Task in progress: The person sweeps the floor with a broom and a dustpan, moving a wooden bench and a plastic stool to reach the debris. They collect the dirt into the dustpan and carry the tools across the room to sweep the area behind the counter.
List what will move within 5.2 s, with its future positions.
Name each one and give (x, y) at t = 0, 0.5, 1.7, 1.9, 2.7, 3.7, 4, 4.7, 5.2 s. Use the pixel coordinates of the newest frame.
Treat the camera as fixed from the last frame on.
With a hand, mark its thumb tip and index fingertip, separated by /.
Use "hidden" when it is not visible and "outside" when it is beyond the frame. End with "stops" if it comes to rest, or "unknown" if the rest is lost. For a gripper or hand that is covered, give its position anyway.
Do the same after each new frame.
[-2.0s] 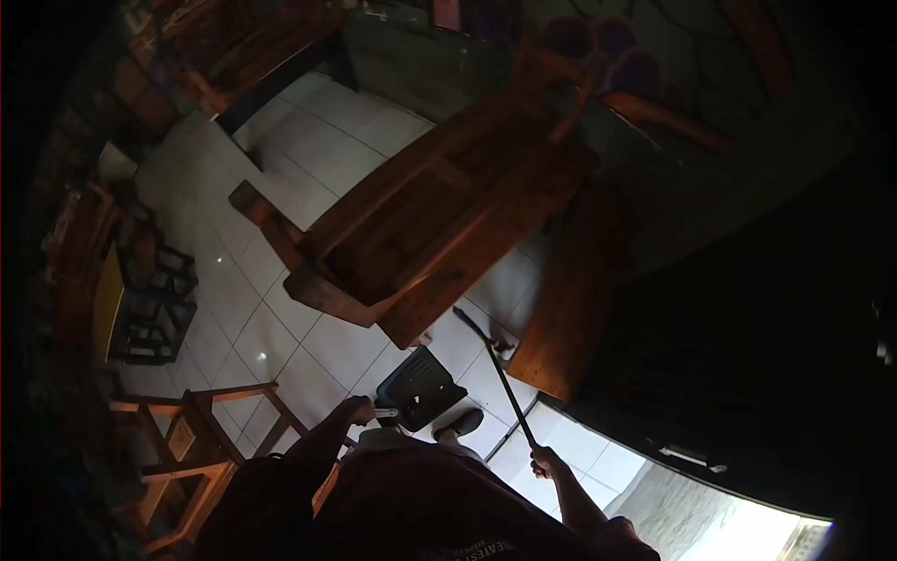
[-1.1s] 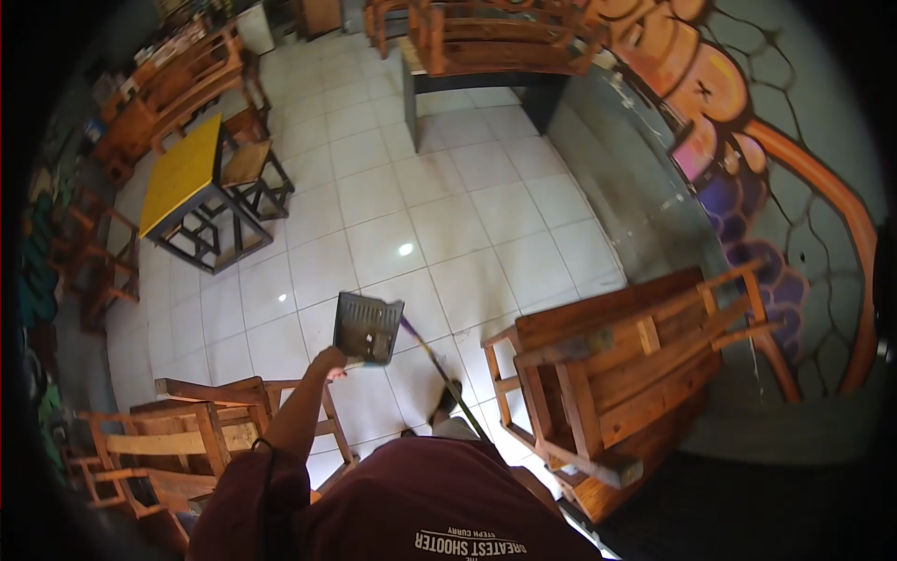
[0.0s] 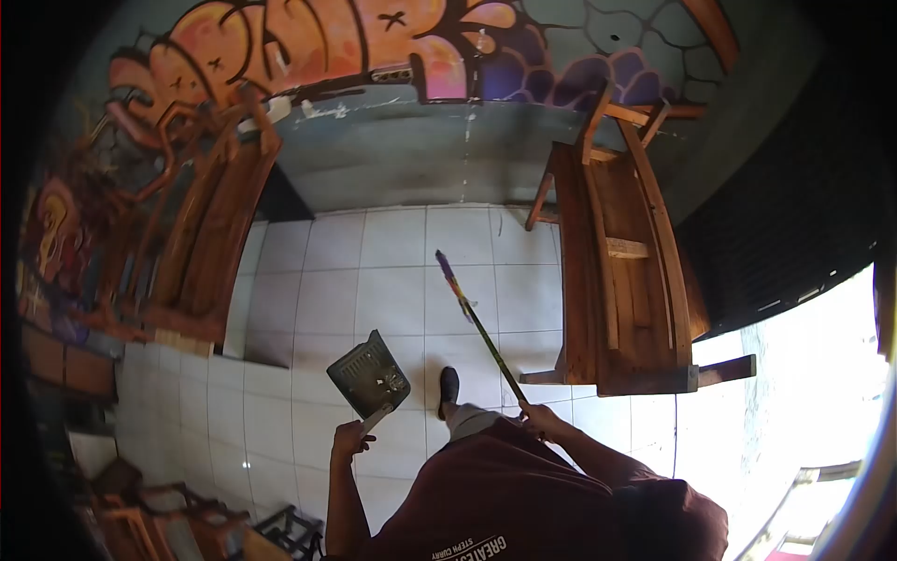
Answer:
broom with green handle and multicolored bristles: (484, 334) (496, 336) (506, 292) (502, 283) (499, 317) (460, 270) (448, 256) (517, 190) (566, 185)
blue dustpan with white handle: (370, 379) (358, 326) (483, 248) (488, 247) (496, 264) (473, 270) (467, 271) (441, 230) (443, 217)
long wooden table with upturned bench: (617, 266) (617, 266) (617, 266) (617, 266) (605, 308) (606, 325) stops
left hand: (360, 423)/(367, 430) (333, 382)/(339, 389) (449, 263)/(447, 258) (453, 251)/(454, 250) (571, 179)/(573, 176) unknown
right hand: (519, 400)/(517, 417) (506, 400)/(497, 413) (459, 333)/(452, 344) (449, 311)/(440, 319) (437, 339)/(430, 349) unknown

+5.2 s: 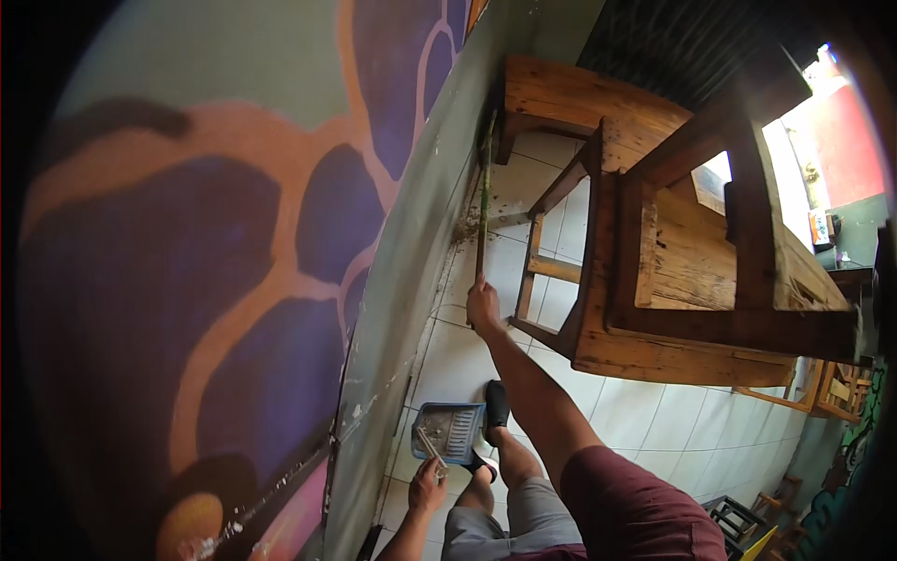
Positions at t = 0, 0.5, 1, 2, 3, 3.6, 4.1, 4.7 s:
broom with green handle and multicolored bristles: (484, 210) (490, 236) (501, 258) (500, 300) (503, 375) (501, 414) (500, 460) (594, 457)
blue dustpan with white handle: (447, 433) (464, 422) (459, 432) (460, 437) (454, 480) (465, 503) (441, 529) (471, 528)
left hand: (446, 474)/(438, 458) (440, 475)/(433, 458) (438, 478)/(430, 462) (434, 490)/(426, 476) (433, 530)/(424, 520) outside/(422, 553) outside outside
right hand: (481, 274)/(470, 293) (492, 327)/(491, 322) (506, 374)/(502, 384) (489, 389)/(492, 386) (532, 461)/(538, 454) (543, 485)/(548, 482) (578, 511)/(586, 505) (656, 496)/(662, 492)

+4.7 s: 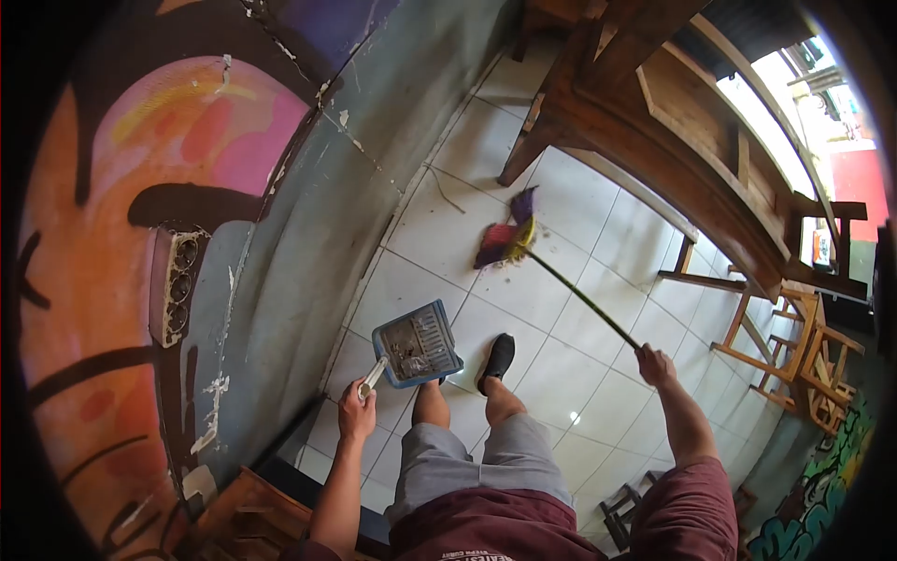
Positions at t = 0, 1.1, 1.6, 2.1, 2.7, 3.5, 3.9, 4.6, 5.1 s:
broom with green handle and multicolored bristles: (568, 285) (501, 289) (564, 313) (609, 279) (556, 207) (595, 205) (593, 249) (502, 233) (498, 81)
blue dustpan with white handle: (416, 345) (422, 362) (415, 374) (485, 325) (535, 348) (512, 317) (514, 323) (452, 332) (406, 240)
left hand: (371, 392)/(364, 381) (380, 427)/(373, 420) (371, 419)/(364, 415) (437, 392)/(431, 381) (487, 395)/(483, 387) (482, 387)/(475, 375) (482, 384)/(475, 376) (411, 393)/(403, 383) (375, 314)/(364, 302)
right hand: (639, 351)/(646, 353) (595, 347)/(597, 346) (639, 366)/(648, 368) (627, 370)/(624, 376) (585, 262)/(588, 269) (593, 256)/(593, 260) (603, 334)/(604, 336) (537, 358)/(529, 379) (481, 142)/(477, 157)

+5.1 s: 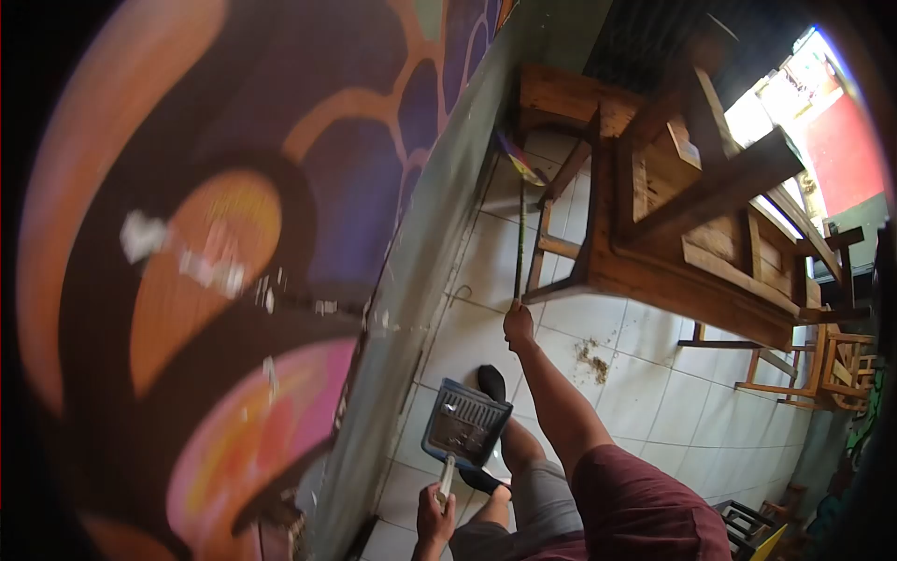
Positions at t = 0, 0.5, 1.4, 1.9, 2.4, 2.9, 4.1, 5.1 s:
broom with green handle and multicolored bristles: (521, 224) (538, 193) (504, 319) (507, 332) (519, 405) (605, 403) (632, 421) (664, 397)
blue dustpan with white handle: (465, 425) (480, 377) (465, 401) (459, 460) (467, 464) (485, 465) (547, 513) (609, 466)
left hand: (453, 497)/(439, 487) (444, 452)/(430, 444) (422, 470)/(414, 461) (415, 520)/(409, 511) (431, 535)/(422, 524) (469, 537)/(463, 531) outside (625, 534)/(615, 531)
right hand: (515, 299)/(512, 312) (521, 239)/(518, 252) (514, 411)/(514, 419) (518, 413)/(518, 413) (582, 488)/(587, 488) (678, 437)/(685, 435) (701, 448)/(706, 445) (718, 435)/(720, 435)

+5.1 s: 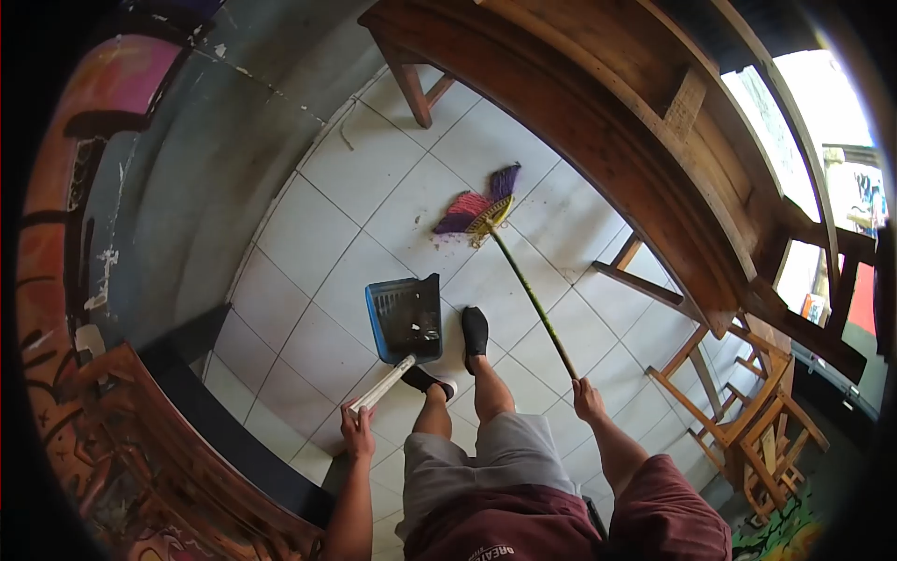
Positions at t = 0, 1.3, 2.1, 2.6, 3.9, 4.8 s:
broom with green handle and multicolored bristles: (521, 280) (536, 345) (704, 444) (824, 371) hidden (758, 243)
long wooden table with upturned bench: (617, 133) (617, 133) (617, 133) (617, 133) (630, 131) (555, 52)
left hand: (362, 409)/(358, 400) (386, 380)/(377, 373) (670, 441)/(671, 423) (739, 349)/(715, 329) (699, 316)/(691, 309) (611, 254)/(600, 242)
right hand: (576, 383)/(581, 387) (575, 457)/(574, 466) (709, 470)/(700, 463) (833, 351)/(823, 344) (779, 258)/(773, 248) (747, 154)/(745, 153)

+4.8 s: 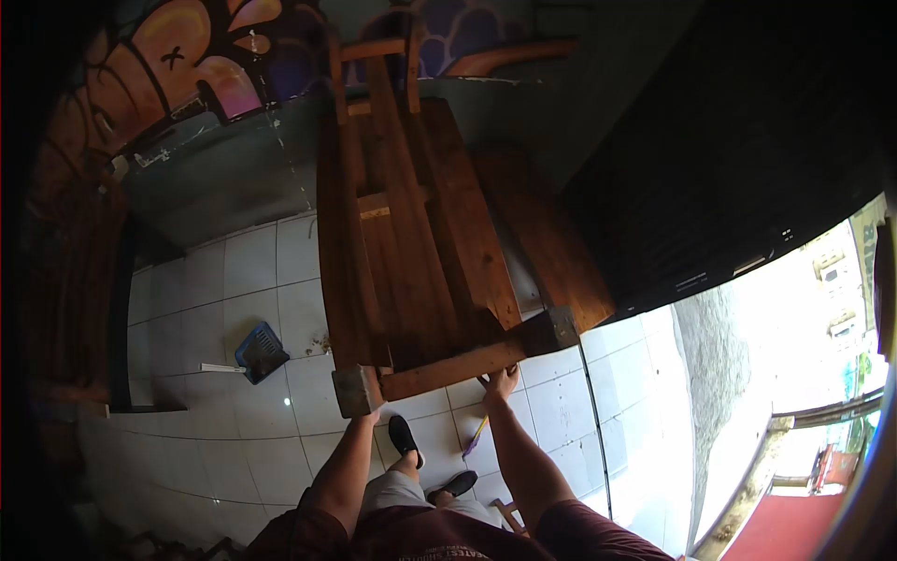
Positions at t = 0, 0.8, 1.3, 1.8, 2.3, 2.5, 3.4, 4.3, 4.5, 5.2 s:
broom with green handle and multicolored bristles: (476, 436) (428, 459) (280, 429) (256, 347) (244, 291) (234, 285) (302, 365) (296, 389) (295, 403) (341, 343)
blue dustpan with white handle: (259, 353) (259, 353) (259, 353) (259, 353) (255, 354) (253, 352) (236, 429) (251, 470) (260, 481) (257, 470)
left hand: (364, 385)/(367, 377) (333, 496)/(334, 505) (219, 434)/(221, 438) (194, 378)/(188, 379) (217, 368)/(210, 367) (206, 354)/(204, 350) (204, 449)/(205, 457) (235, 514)/(243, 519) (249, 529)/(254, 536) (230, 511)/(233, 518)
right hand: (500, 358)/(505, 360) (440, 501)/(446, 504) (303, 466)/(301, 447) (307, 416)/(309, 410) (261, 341)/(266, 336) (241, 312)/(249, 310) (336, 416)/(345, 409) (334, 413)/(346, 408) (338, 447)/(350, 449) (343, 397)/(349, 406)

